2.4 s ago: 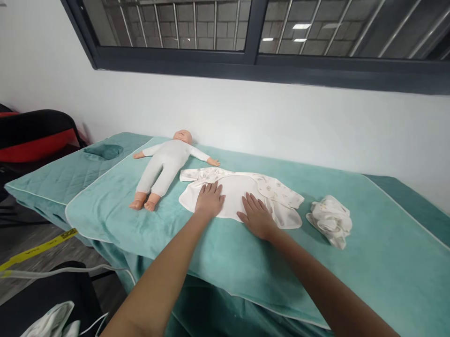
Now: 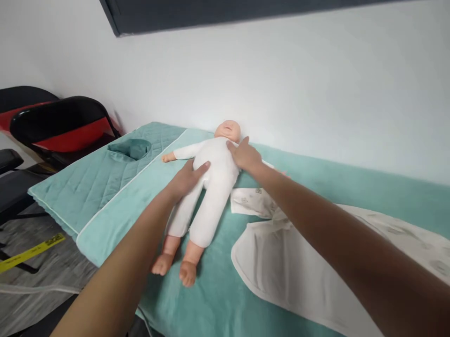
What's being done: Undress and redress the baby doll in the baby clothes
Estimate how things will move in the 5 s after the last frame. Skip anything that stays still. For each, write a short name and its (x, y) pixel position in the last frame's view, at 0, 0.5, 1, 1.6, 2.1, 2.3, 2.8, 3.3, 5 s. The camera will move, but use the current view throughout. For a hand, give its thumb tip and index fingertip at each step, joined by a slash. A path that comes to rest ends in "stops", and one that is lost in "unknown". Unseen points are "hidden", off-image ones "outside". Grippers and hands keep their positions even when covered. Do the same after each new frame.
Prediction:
baby doll with white body: (214, 167) (248, 170) outside (411, 281) (410, 285) outside (416, 284) (443, 300) (368, 270)
white patterned baby shirt: (323, 257) (323, 257) (323, 257) (323, 257) (334, 280) (341, 274) (353, 290) (342, 275) outside
left hand: (210, 164)/(203, 163) (233, 164)/(242, 167) outside/(414, 263) (356, 259)/(357, 271) (324, 252)/(333, 251) (287, 227)/(290, 219) (303, 233)/(297, 230) (299, 228)/(293, 221) (408, 270)/(370, 244)
right hand: (228, 143)/(245, 141) (252, 130)/(257, 140) (434, 197)/(412, 197) (410, 203)/(404, 197) (296, 227)/(295, 218) (325, 223)/(310, 208) (296, 214)/(298, 208) outside (423, 275)/(385, 259)

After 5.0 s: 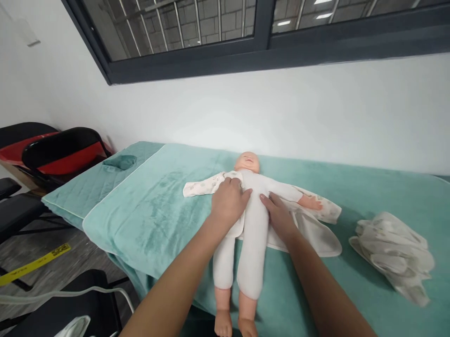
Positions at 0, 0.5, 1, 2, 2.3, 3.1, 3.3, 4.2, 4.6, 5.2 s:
baby doll with white body: (248, 202) (250, 202) (249, 201) (245, 203) (244, 203) (241, 203) (239, 202) (234, 197) (239, 200) (241, 202)
white patterned baby shirt: (267, 210) (272, 211) (274, 212) (247, 205) (248, 204) (272, 219) (272, 219) (280, 217) (277, 217) (272, 216)
left hand: (248, 191)/(242, 186) (252, 172)/(254, 179) (255, 214)/(257, 201) (235, 243)/(241, 241) (238, 243)/(242, 242) (293, 198)/(292, 193) (285, 193)/(289, 188) (275, 187)/(279, 182) (291, 197)/(289, 190) (295, 199)/(295, 189)

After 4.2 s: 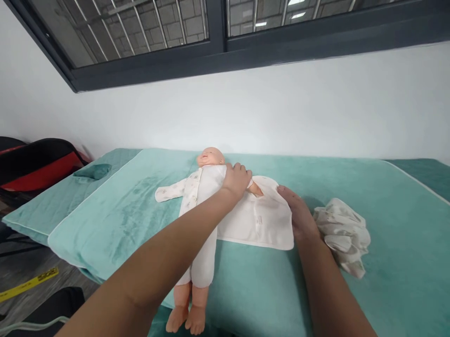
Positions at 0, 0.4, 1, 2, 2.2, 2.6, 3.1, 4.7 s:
baby doll with white body: (205, 198) (211, 200) (212, 201) (214, 207) stops
white patterned baby shirt: (240, 212) (234, 213) (233, 212) (215, 201) (213, 202) (209, 201) (208, 202) (211, 200)
white patterned baby pants: (342, 233) (342, 233) (342, 233) (342, 233) (342, 233) (342, 233) (342, 233) (331, 230)
left hand: (241, 184)/(245, 178) (254, 191)/(254, 186) (257, 193)/(257, 184) (199, 185)/(201, 181) (195, 195)/(196, 187) (187, 197)/(192, 193) (187, 198)/(190, 195) (185, 199)/(190, 200)
right hand: (276, 188)/(264, 188) (260, 211)/(253, 188) (259, 223)/(249, 188) (241, 214)/(238, 203) (234, 219)/(236, 209) (227, 236)/(227, 234) (217, 245)/(213, 243) (322, 239)/(331, 238)

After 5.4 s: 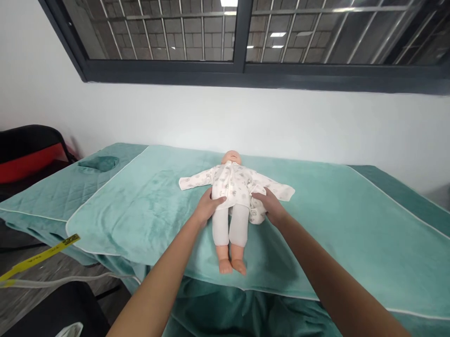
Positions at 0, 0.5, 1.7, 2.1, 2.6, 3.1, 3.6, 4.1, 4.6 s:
baby doll with white body: (231, 191) (233, 171) stops
white patterned baby shirt: (231, 184) (233, 166) stops
white patterned baby pants: (257, 208) (256, 183) (233, 188) (214, 201) (191, 199) (203, 219) (225, 204) (212, 217) (216, 230)
left hand: (228, 198)/(223, 188) (230, 177)/(225, 170) (226, 184)/(236, 191) (207, 185)/(204, 181) (189, 146)/(183, 139) (168, 153)/(161, 136) (197, 141)/(194, 153) (218, 192)/(223, 181) (212, 228)/(227, 199)
right hand: (252, 194)/(252, 188) (252, 174)/(255, 169) (243, 187)/(245, 185) (213, 202)/(213, 200) (197, 151)/(204, 143) (214, 157)/(226, 158) (211, 171)/(213, 158) (214, 171)/(229, 164) (227, 153)/(235, 164)

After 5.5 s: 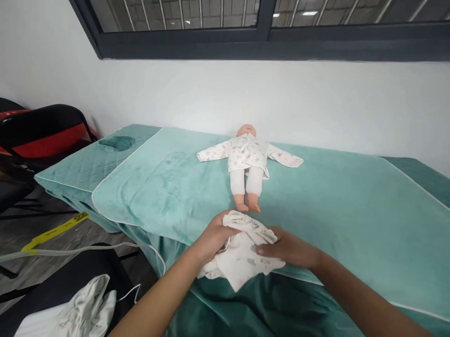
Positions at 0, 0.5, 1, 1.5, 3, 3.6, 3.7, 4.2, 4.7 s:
white patterned baby pants: (240, 250) (244, 218) (250, 199) (246, 189) (239, 190) (240, 190) stops
right hand: (257, 250)/(250, 249) (262, 198)/(258, 201) (270, 187)/(263, 184) (268, 178)/(267, 176) (241, 167)/(242, 169) (239, 176)/(237, 175) (242, 169)/(242, 170) (239, 184)/(234, 180) (239, 168)/(236, 172)

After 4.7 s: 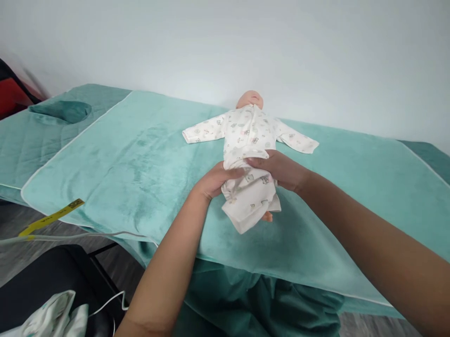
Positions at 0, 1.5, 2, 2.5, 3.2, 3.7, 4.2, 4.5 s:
white patterned baby pants: (249, 189) (250, 186) (262, 209) (245, 225) (246, 224) (242, 209) (250, 197) (250, 195)
left hand: (246, 172)/(250, 165) (244, 164)/(249, 160) (262, 210)/(252, 193) (241, 227)/(237, 206) (242, 230)/(240, 214) (232, 206)/(232, 199) (230, 192)/(228, 184) (230, 185)/(229, 175)
right hand: (245, 162)/(239, 165) (246, 173)/(236, 168) (249, 195)/(247, 191) (249, 199)/(251, 199) (247, 199)/(249, 198) (244, 191)/(253, 192) (246, 193)/(240, 186) (250, 200)/(245, 193)

